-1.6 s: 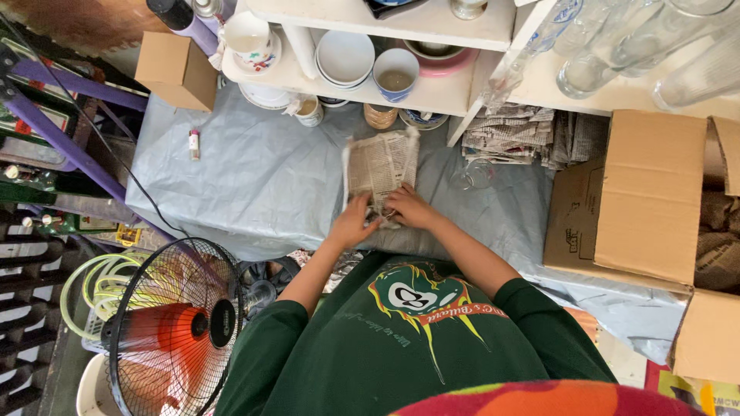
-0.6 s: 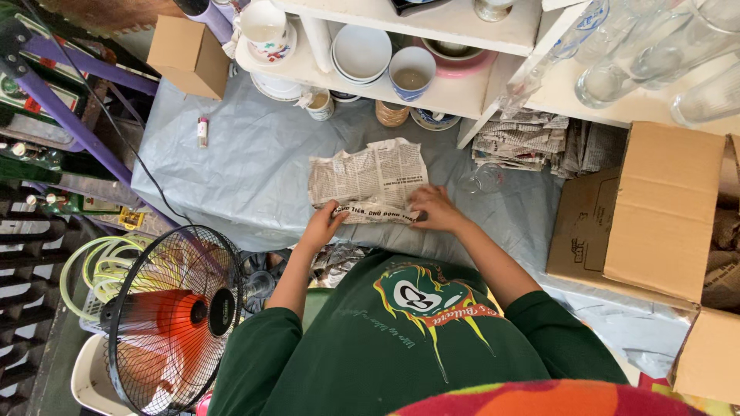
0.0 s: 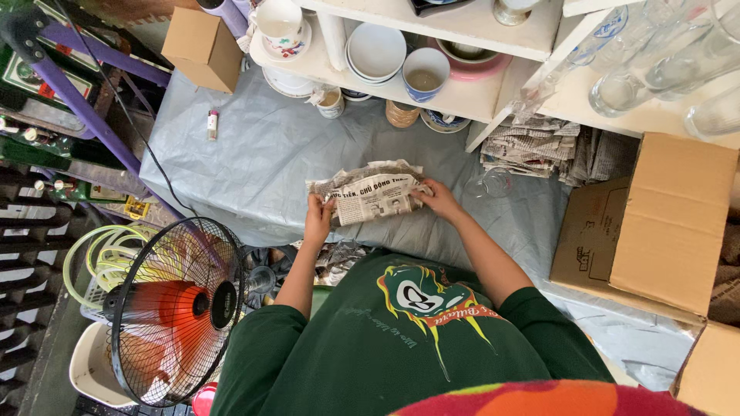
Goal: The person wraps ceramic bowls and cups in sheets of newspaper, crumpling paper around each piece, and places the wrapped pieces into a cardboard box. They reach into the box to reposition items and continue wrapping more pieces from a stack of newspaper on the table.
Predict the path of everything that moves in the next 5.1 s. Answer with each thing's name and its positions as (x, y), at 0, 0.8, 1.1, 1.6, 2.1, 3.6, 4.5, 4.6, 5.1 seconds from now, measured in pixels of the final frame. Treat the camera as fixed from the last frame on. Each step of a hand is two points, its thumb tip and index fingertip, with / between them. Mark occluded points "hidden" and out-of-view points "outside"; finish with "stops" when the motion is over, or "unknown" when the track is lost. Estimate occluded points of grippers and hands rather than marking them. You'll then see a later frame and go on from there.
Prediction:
newspaper sheet: (370, 194) (366, 175) (373, 181) (384, 181) (385, 178) (527, 251) (528, 230) (525, 230) (548, 213)
small clear drinking glass: (494, 186) (494, 186) (494, 186) (494, 186) (494, 186) (455, 180) (408, 156) stops
left hand: (333, 199)/(323, 199) (344, 209)/(324, 201) (366, 213)/(365, 198) (372, 182)/(369, 177) (374, 191)/(376, 169) (463, 194)/(453, 164) (483, 204)/(485, 181) (519, 172)/(517, 140) (540, 146)/(536, 117)
right hand: (407, 190)/(411, 187) (357, 222)/(347, 203) (378, 222)/(368, 217) (400, 172)/(395, 175) (377, 194)/(376, 165) (527, 278)/(533, 266) (529, 254)/(529, 244) (529, 254)/(528, 245) (559, 238)/(562, 226)

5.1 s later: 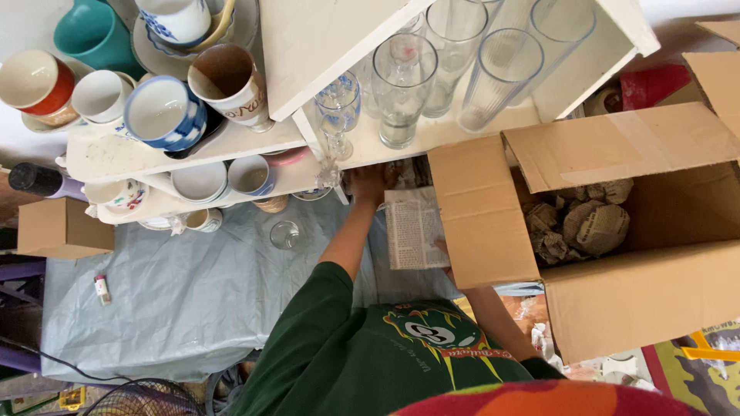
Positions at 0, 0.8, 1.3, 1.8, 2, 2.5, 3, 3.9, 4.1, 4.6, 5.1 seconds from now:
newspaper sheet: (416, 229) (384, 181) (390, 176) (379, 182) stops
small clear drinking glass: (284, 235) (284, 235) (284, 235) (290, 232) (292, 234) (328, 252) (360, 238) (330, 228) (299, 200) (268, 228) (237, 207)
left hand: (397, 171)/(383, 149) (381, 184)/(370, 163) (377, 184)/(362, 165) (310, 233)/(273, 223) (313, 236)/(292, 219) (315, 261)/(351, 236) (378, 262)/(371, 224) (346, 237)/(317, 210) (321, 208)/(290, 185) (286, 236)/(257, 220) (256, 199)/(209, 182)
right hand: (443, 241)/(444, 229) (384, 140)/(402, 123) (383, 199)/(381, 189) (330, 245)/(329, 233) (327, 249)/(325, 234) (345, 235)/(340, 215) (368, 279)/(372, 238) (333, 249)/(342, 240) (315, 228)/(308, 209) (351, 255)/(346, 236) (369, 272)/(366, 258)

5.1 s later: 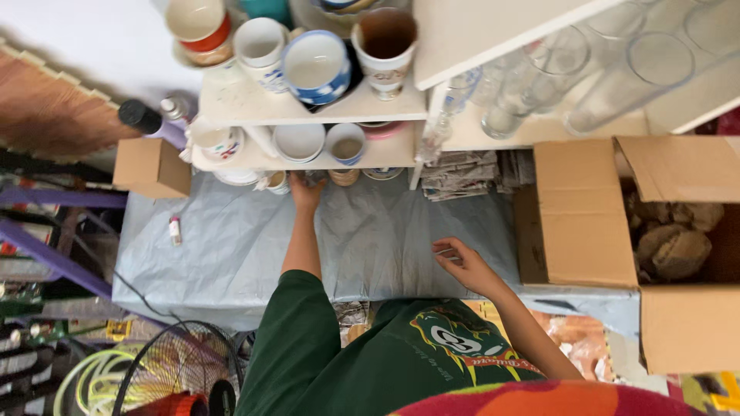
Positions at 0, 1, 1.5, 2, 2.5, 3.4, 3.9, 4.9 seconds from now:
crumpled newspaper sheet: hidden hidden (536, 220) hidden hidden (626, 262) (470, 223) (372, 221)
left hand: (330, 173)/(291, 149) (443, 212)/(442, 196) (605, 231)/(628, 190) (590, 226)/(609, 191) (591, 225)/(598, 202) (610, 272)/(624, 240) (438, 218)/(432, 215) (366, 219)/(381, 214)
right hand: (438, 260)/(434, 246) (668, 260)/(660, 242) (551, 225)/(545, 213) (535, 209)/(536, 197) (539, 209)/(545, 197) (627, 287)/(649, 242) (513, 226)/(495, 210) (402, 261)/(401, 257)

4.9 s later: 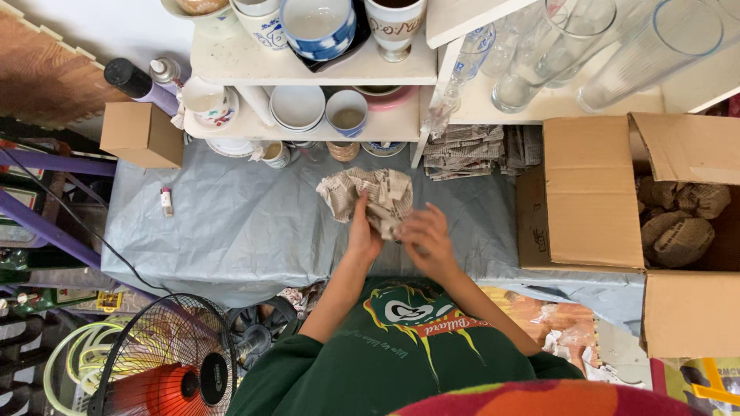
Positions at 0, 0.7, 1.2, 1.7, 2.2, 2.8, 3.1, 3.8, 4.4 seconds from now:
crumpled newspaper sheet: (370, 196) (375, 197) (380, 209) (377, 212) (333, 226) (310, 223) (310, 225) (312, 227) (376, 219)
small pale ceramic bowl: hidden hidden (368, 214) (361, 222) (337, 217) (195, 89) (194, 82) (196, 92) (196, 92)
left hand: (363, 195)/(379, 192) (358, 204)/(367, 194) (344, 211)/(354, 203) (341, 219)/(347, 210) (298, 229)/(306, 223) (273, 226)/(275, 222) (273, 227)/(280, 223) (278, 225)/(287, 221) (334, 219)/(329, 203)
right hand: (400, 239)/(399, 234) (392, 224)/(392, 208) (424, 213)/(439, 208) (375, 221)/(375, 218) (357, 216)/(360, 220) (208, 91)/(221, 98) (202, 83)/(221, 89) (231, 153)/(245, 133) (397, 198)/(395, 192)

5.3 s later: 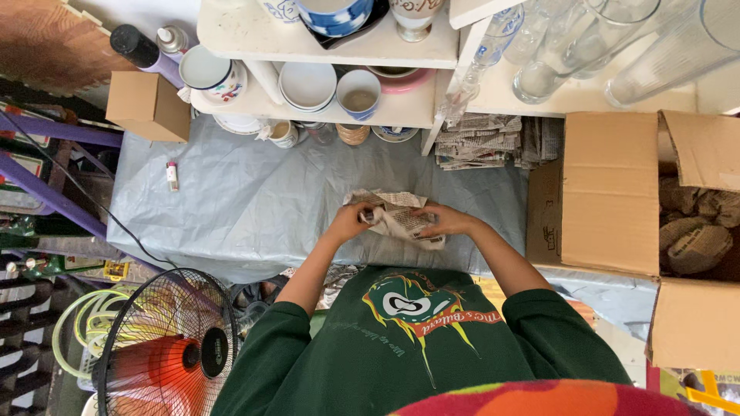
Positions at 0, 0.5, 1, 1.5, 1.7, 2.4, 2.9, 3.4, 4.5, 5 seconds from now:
crumpled newspaper sheet: (395, 216) (383, 191) (385, 188) (380, 191) (380, 202) (384, 197) (388, 192) (394, 213) (484, 154) (473, 145)
left hand: (377, 222)/(374, 208) (352, 205)/(348, 198) (351, 201)/(343, 197) (356, 215)/(352, 192) (374, 215)/(375, 204) (366, 192)/(359, 185) (365, 191)/(351, 184) (379, 202)/(375, 194) (478, 156)/(473, 120) (476, 161)/(465, 124)
right hand: (420, 237)/(412, 214) (408, 194)/(415, 184) (382, 209)/(379, 188) (377, 236)/(369, 223) (391, 238)/(381, 229) (401, 188)/(407, 183) (367, 216)/(367, 187) (386, 217)/(397, 181) (499, 151)/(512, 141) (479, 95)/(484, 87)

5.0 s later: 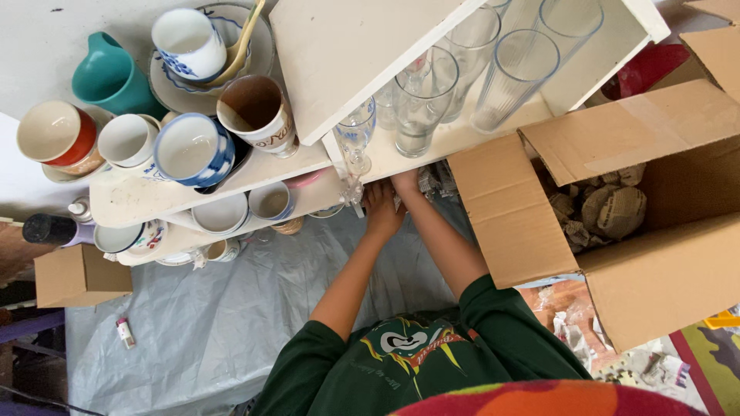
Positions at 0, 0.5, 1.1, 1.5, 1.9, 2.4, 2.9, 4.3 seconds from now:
newspaper-wrapped bundle: hidden hidden hidden (665, 180) (610, 171) (618, 169) (669, 210) (372, 252)
left hand: (407, 202)/(384, 175) (398, 195)/(375, 177) (446, 211)/(447, 204) (587, 228)/(570, 225) (597, 176)/(604, 140) (608, 190)/(618, 140) (648, 187)/(631, 191) (371, 266)/(362, 248)
right hand: (382, 149)/(385, 140) (412, 210)/(416, 196) (539, 342)/(507, 309) (668, 233)/(664, 243) (652, 239)/(641, 247) (649, 241)/(640, 244) (684, 241)/(705, 222) (375, 257)/(384, 235)

